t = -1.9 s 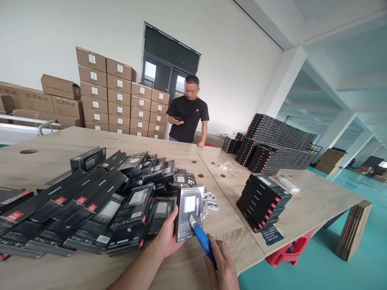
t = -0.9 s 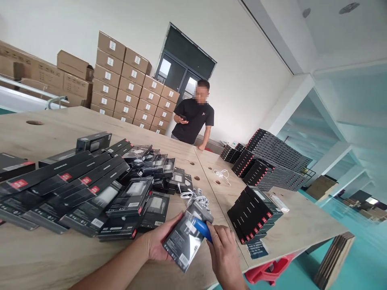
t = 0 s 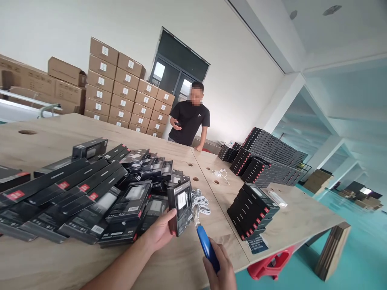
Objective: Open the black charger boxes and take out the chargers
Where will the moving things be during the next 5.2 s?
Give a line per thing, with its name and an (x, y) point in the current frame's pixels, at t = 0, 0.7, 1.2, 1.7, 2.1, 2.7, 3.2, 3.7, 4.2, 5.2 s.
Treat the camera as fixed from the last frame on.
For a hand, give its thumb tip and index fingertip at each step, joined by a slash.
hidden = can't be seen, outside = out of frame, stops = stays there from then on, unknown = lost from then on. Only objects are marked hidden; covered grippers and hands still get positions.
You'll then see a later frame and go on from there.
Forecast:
black charger box: (182, 206) (181, 211) (186, 217) (186, 228) (191, 244) (189, 236) (211, 234) (211, 239) (209, 247) (194, 267)
blue utility knife: (206, 245) (216, 232) (222, 225) (230, 236) stops
clear plastic wrap: hidden hidden hidden hidden hidden hidden hidden (211, 239) (209, 247) (212, 263)
left hand: (179, 208)/(187, 204) (184, 229)/(184, 214) (183, 212)/(189, 213) (183, 212)/(190, 221) (191, 235)/(189, 231) (191, 227)/(190, 221) (191, 249)/(184, 252) (186, 232)/(185, 238) (186, 244)/(189, 242) (192, 259)/(194, 252)

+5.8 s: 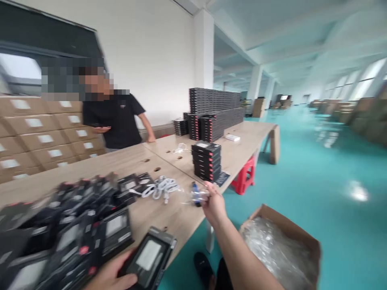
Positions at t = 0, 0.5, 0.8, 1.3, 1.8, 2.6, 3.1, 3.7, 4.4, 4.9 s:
black charger box: (148, 258) (155, 240) (172, 233) (147, 245) (125, 288) (123, 283) outside outside stops
clear tray with white charger: hidden hidden hidden hidden hidden hidden (155, 243) (161, 245) (160, 240) (155, 258)
coiled white cable: hidden hidden hidden hidden hidden hidden (145, 259) (160, 259) (176, 256) (171, 268)
left hand: (134, 269)/(141, 250) (153, 235)/(153, 223) (166, 234)/(164, 217) (162, 250)/(140, 224) (150, 282)/(161, 242) (144, 272)/(141, 244) outside/(99, 275) (144, 245)/(159, 235) (153, 263)/(157, 250) (154, 286)/(156, 262)
right hand: (207, 184)/(204, 184) (264, 229)/(272, 231) (214, 234)/(208, 223) outside/(142, 271) (162, 287)/(149, 267) (163, 261)/(147, 262) (168, 223)/(173, 224) (176, 208)/(176, 210) (158, 274)/(176, 260) (170, 267)/(156, 264)

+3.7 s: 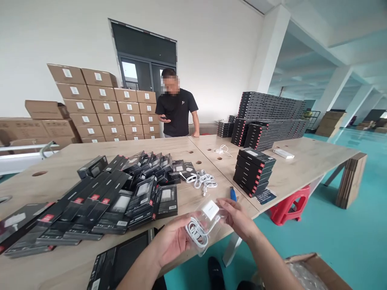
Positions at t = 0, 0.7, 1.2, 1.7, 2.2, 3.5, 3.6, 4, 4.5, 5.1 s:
black charger box: (121, 259) (121, 259) (121, 259) (121, 259) (121, 259) (121, 259) (121, 259) (147, 249) (162, 232) (175, 238)
clear tray with white charger: (204, 222) (204, 219) (200, 230) (197, 230) (199, 234) (200, 269) (204, 274) (196, 226) (193, 227) (200, 234)
coiled white cable: (197, 234) (209, 239) (206, 246) (204, 261) (204, 255) (182, 188) stops
left hand: (193, 215)/(202, 214) (199, 233)/(201, 225) (197, 251)/(201, 234) (196, 241)/(200, 229) (200, 237)/(205, 234) (192, 260)/(198, 241) (179, 248)/(177, 224) (148, 263)/(160, 229) (164, 244)/(174, 208) (172, 250)/(185, 215)
right hand: (221, 198)/(218, 200) (199, 244)/(214, 242) (211, 245)/(201, 235) (204, 256)/(198, 226) (211, 249)/(204, 242) (205, 229)/(198, 238) (214, 230)/(205, 234) (213, 219)/(207, 216) (213, 216)/(208, 211) (210, 216)/(208, 215)

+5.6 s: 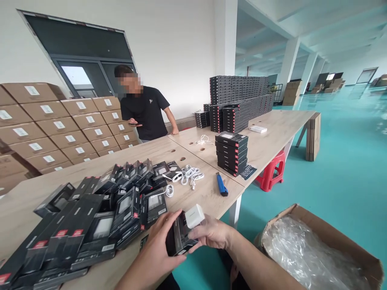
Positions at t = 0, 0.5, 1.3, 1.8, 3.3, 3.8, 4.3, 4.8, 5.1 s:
black charger box: (174, 238) (184, 207) (184, 203) (185, 207) (236, 140) (232, 135) stops
blue utility knife: (221, 184) (221, 184) (221, 184) (221, 184) (221, 184) (221, 184) (221, 184) (217, 182) (212, 188)
clear tray with white charger: (191, 224) (180, 181) (185, 204) (185, 207) hidden hidden hidden hidden hidden
black charger box: hidden hidden hidden hidden (167, 172) (164, 173) (171, 162) (167, 204) (160, 223)
left hand: (177, 251)/(180, 212) (166, 185)/(170, 177) (178, 198)/(177, 196) (175, 199)/(180, 196) (195, 211)/(200, 205) unknown
right hand: (189, 240)/(182, 225) (185, 178)/(180, 178) (194, 194)/(191, 192) (189, 194)/(189, 192) (211, 149)/(208, 141) (164, 173)/(167, 172) (176, 167)/(177, 159) (215, 187)/(218, 179) (214, 196)/(212, 191)

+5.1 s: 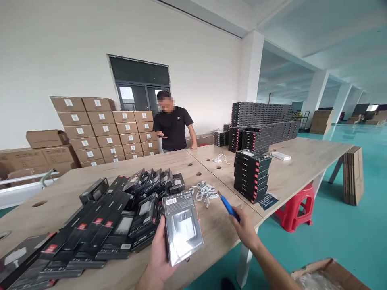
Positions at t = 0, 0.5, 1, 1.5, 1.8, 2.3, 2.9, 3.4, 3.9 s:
blue utility knife: (229, 207) (236, 211) (225, 239) (215, 258) (216, 259) (220, 247) (223, 237) (227, 219) (236, 219)
black charger box: (183, 226) (211, 260) (195, 230) (185, 237) (186, 238) (195, 249) (190, 239) (168, 235) (171, 236)
left hand: (169, 214)/(187, 209) (203, 230)/(221, 247) (193, 249)/(198, 235) (170, 221)/(195, 222) (172, 222)/(195, 224) (182, 226)/(198, 237) (175, 227)/(194, 226) (160, 227)/(167, 221) (165, 231)/(169, 223)
right hand: (231, 216)/(228, 209) (227, 226)/(231, 225) (215, 240)/(209, 251) (216, 274)/(212, 262) (215, 275)/(212, 262) (217, 264)/(214, 251) (219, 253)/(216, 239) (227, 225)/(226, 219) (215, 216)/(213, 218)

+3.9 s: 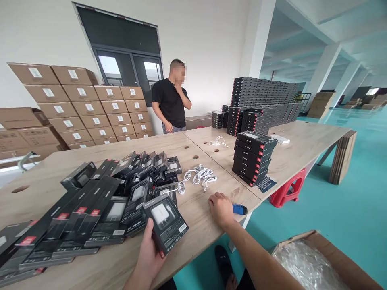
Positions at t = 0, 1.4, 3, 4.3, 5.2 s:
blue utility knife: (238, 209) (238, 209) (210, 202) (228, 206) (225, 200)
black charger box: (165, 222) (167, 222) (168, 225) (179, 217) (169, 217)
left hand: (158, 218)/(163, 208) (156, 221)/(160, 211) (161, 231)/(166, 219) (175, 226)/(181, 214) (169, 212)/(173, 205)
right hand: (211, 200)/(209, 201) (288, 214)/(282, 212) (211, 205)/(211, 207) (198, 197)/(196, 206) (221, 205)/(225, 198)

